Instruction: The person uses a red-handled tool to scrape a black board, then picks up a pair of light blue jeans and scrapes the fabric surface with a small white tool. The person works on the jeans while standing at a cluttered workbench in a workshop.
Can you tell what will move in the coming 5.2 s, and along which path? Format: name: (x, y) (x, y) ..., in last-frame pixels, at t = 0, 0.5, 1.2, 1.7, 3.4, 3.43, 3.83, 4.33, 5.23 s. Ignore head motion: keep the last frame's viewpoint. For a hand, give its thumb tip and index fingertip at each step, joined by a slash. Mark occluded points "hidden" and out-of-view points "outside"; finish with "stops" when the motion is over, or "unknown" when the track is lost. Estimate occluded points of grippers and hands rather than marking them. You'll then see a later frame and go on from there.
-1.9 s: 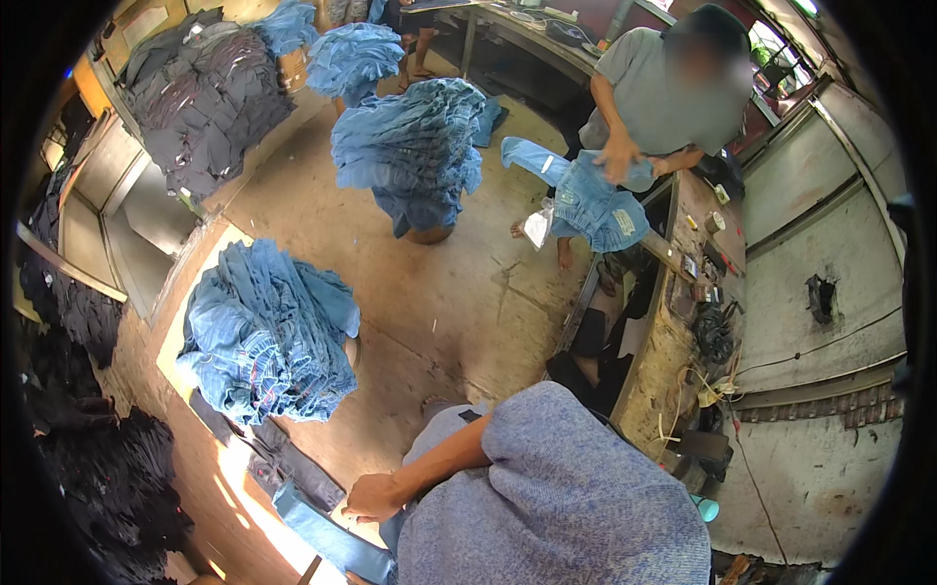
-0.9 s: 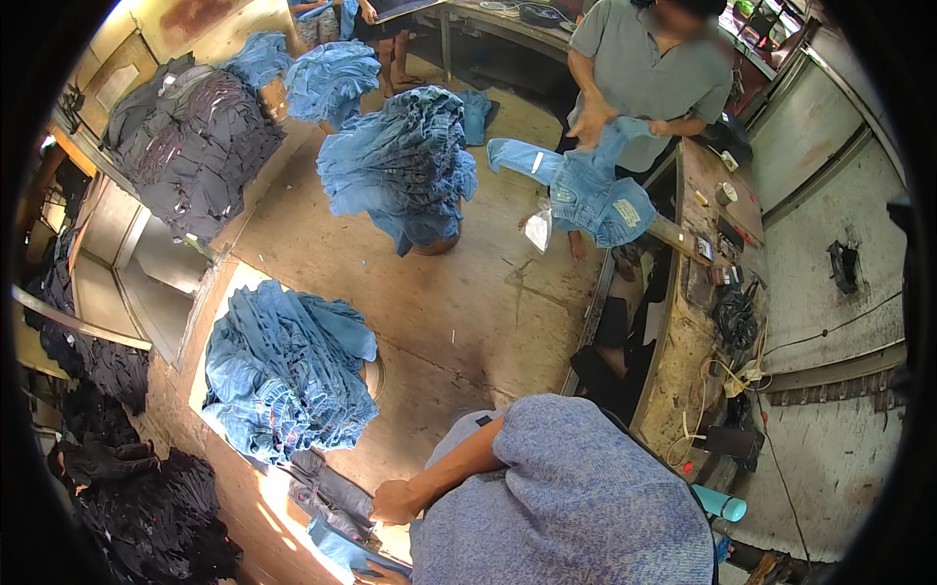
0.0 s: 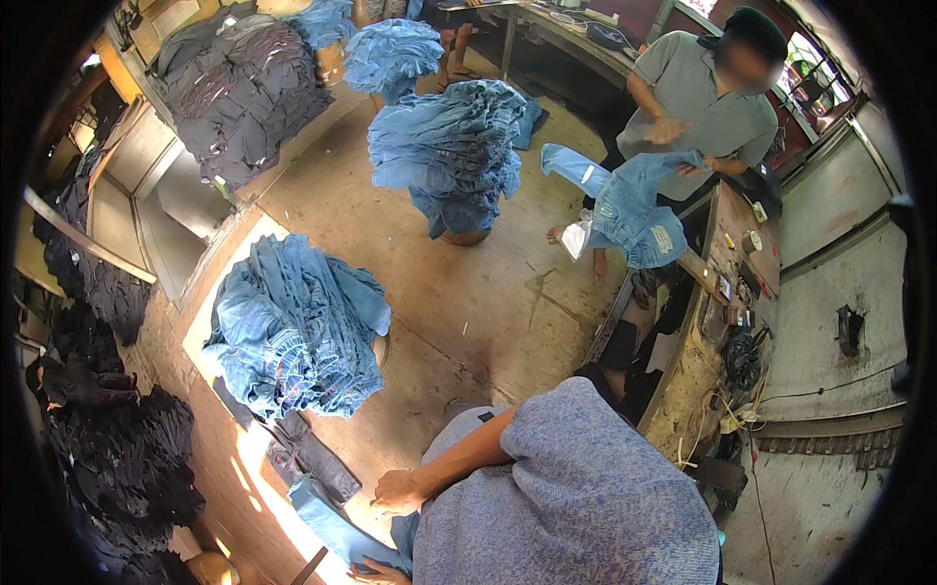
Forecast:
light blue jeans: (356, 544) (353, 543) (357, 540) (381, 545) (371, 540) (371, 542) (373, 545) (379, 538) (368, 547)
small white scraping tool: (375, 503) (371, 511) (369, 511) (368, 538) (365, 546) (360, 546) (338, 540) (291, 474) (376, 570)
left hand: (364, 550)/(347, 560) (365, 553)/(346, 564) (363, 559)/(354, 566) outside (375, 547)/(361, 553) (373, 547)/(360, 554) (366, 549)/(355, 557) (372, 556)/(357, 561) (366, 563)/(376, 558)
right hand: (385, 515)/(386, 506) (386, 525)/(378, 514) (377, 525)/(373, 516) (379, 549)/(368, 541) (368, 548)/(358, 543) (364, 548)/(352, 542) (341, 542)/(332, 537) (302, 486)/(297, 476) (377, 569)/(368, 572)

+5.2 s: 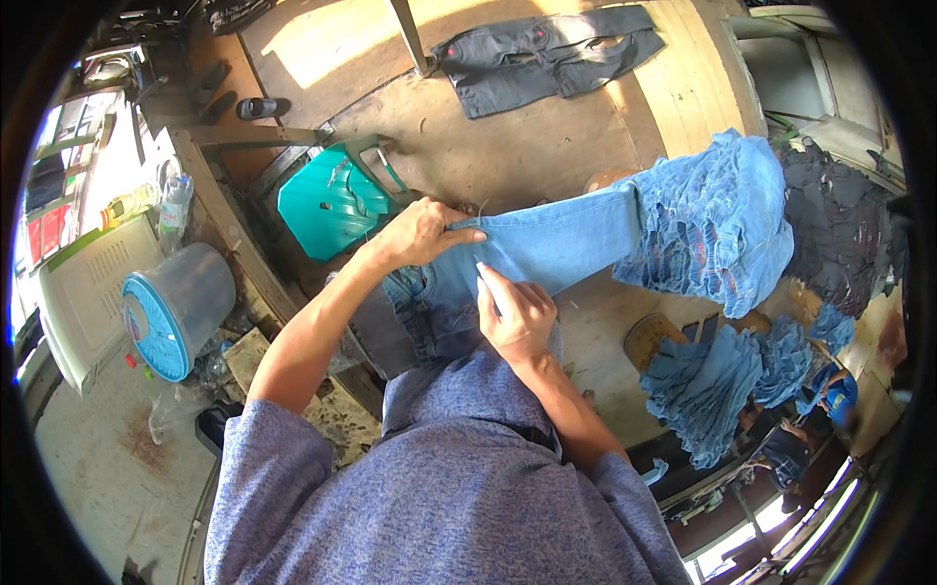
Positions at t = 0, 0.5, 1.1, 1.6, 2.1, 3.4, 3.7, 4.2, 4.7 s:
small white scraping tool: (489, 288) (421, 328) (478, 278) (467, 277) (464, 274) (470, 274) stops
left hand: (482, 240)/(466, 233) (480, 242)/(461, 224) (465, 240)/(452, 228) (466, 239)/(448, 230) (467, 237)/(451, 230) (471, 231)/(440, 234) stops
right hand: (485, 281)/(484, 266) (424, 329)/(434, 318) (471, 282)/(474, 270) (468, 268)/(467, 255) (464, 267)/(461, 254) (468, 268)/(466, 254) (472, 265)/(470, 252) stops

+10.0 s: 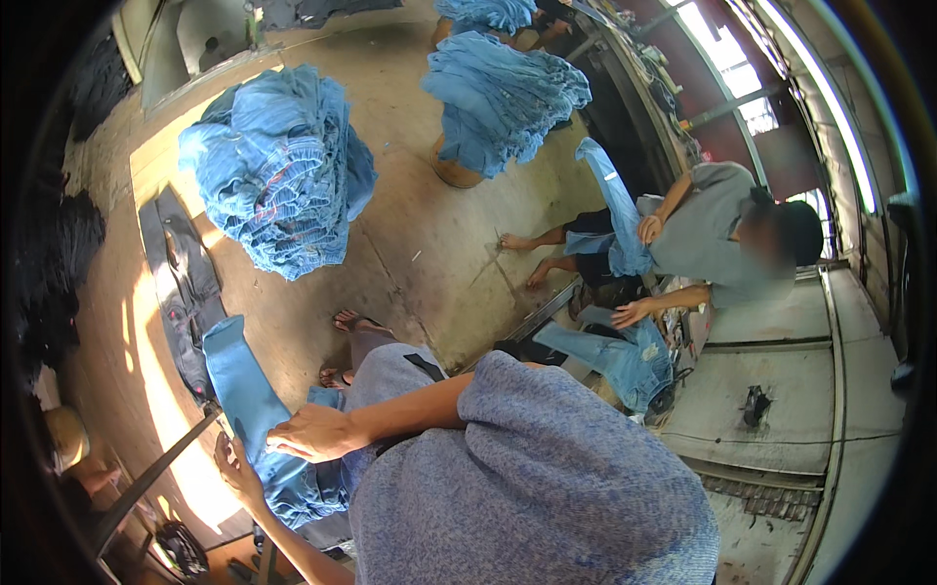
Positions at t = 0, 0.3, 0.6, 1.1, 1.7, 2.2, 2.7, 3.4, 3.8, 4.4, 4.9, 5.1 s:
light blue jeans: (272, 436) (259, 414) (257, 423) (254, 432) (255, 432) (256, 438) (281, 432) (280, 413) (280, 419) stops
small white scraping tool: (275, 448) (243, 424) (247, 397) (244, 405) (233, 392) (240, 338) (249, 297) (234, 302) (236, 349) (257, 404) stops
left hand: (233, 443)/(220, 435) (237, 431)/(228, 433) (232, 427)/(226, 433) (233, 430)/(228, 434) (230, 446)/(236, 450) (230, 450)/(237, 442) (206, 433)/(209, 433) (220, 373)/(236, 396) (228, 363)/(237, 394) (212, 363)/(222, 380) (211, 365)/(205, 371) (210, 366)/(204, 371)
right hand: (280, 454)/(275, 445) (254, 439)/(253, 426) (254, 410)/(250, 391) (251, 413)/(250, 400) (230, 398)/(248, 392) (245, 383)/(249, 375) (233, 320)/(253, 286) (226, 325)/(237, 299) (240, 354)/(230, 346) (258, 401)/(246, 405) (259, 403)/(249, 405) (264, 401)/(255, 405)

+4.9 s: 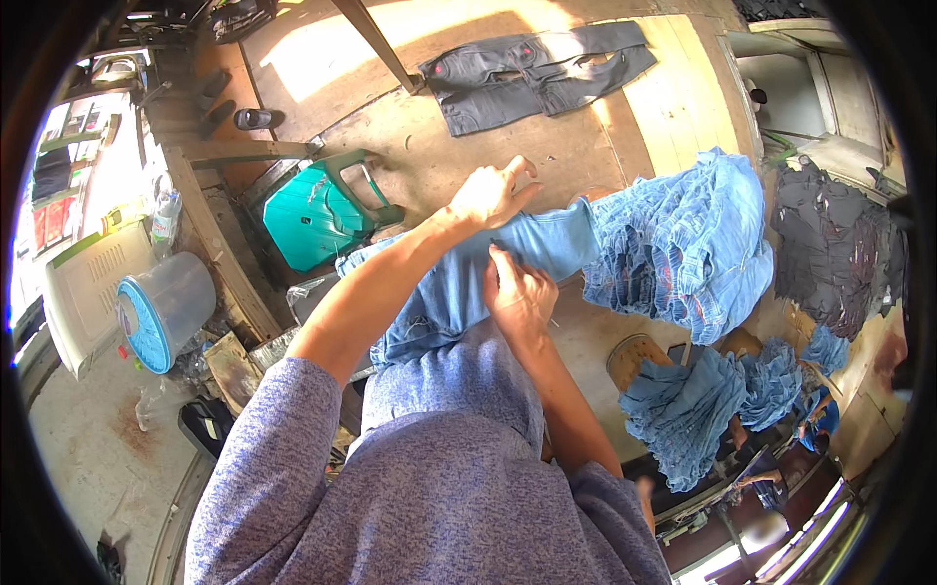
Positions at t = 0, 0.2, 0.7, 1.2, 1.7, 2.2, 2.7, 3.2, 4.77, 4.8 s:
light blue jeans: (463, 278) (463, 275) (472, 277) (461, 253) (441, 198) (448, 192) (451, 193) (448, 197) (466, 282) (466, 279)
small white scraping tool: (495, 268) (495, 276) (503, 301) hidden hidden hidden hidden hidden (504, 282) (505, 277)
left hand: (538, 191)/(528, 174) (537, 189)/(528, 173) (535, 188)/(525, 173) (488, 169)/(498, 151) (494, 127)/(489, 118) (496, 131)/(489, 121) (483, 134)/(476, 124) (480, 140)/(472, 130) (534, 189)/(527, 180) (534, 188)/(527, 178)
right hand: (495, 264)/(494, 250) (499, 274)/(495, 262) (504, 304)/(503, 292) (484, 293)/(492, 273) (470, 270)/(473, 258) (495, 278)/(495, 262) (474, 265)/(477, 253) (467, 259)/(468, 242) (502, 276)/(502, 264) (502, 274)/(502, 262)

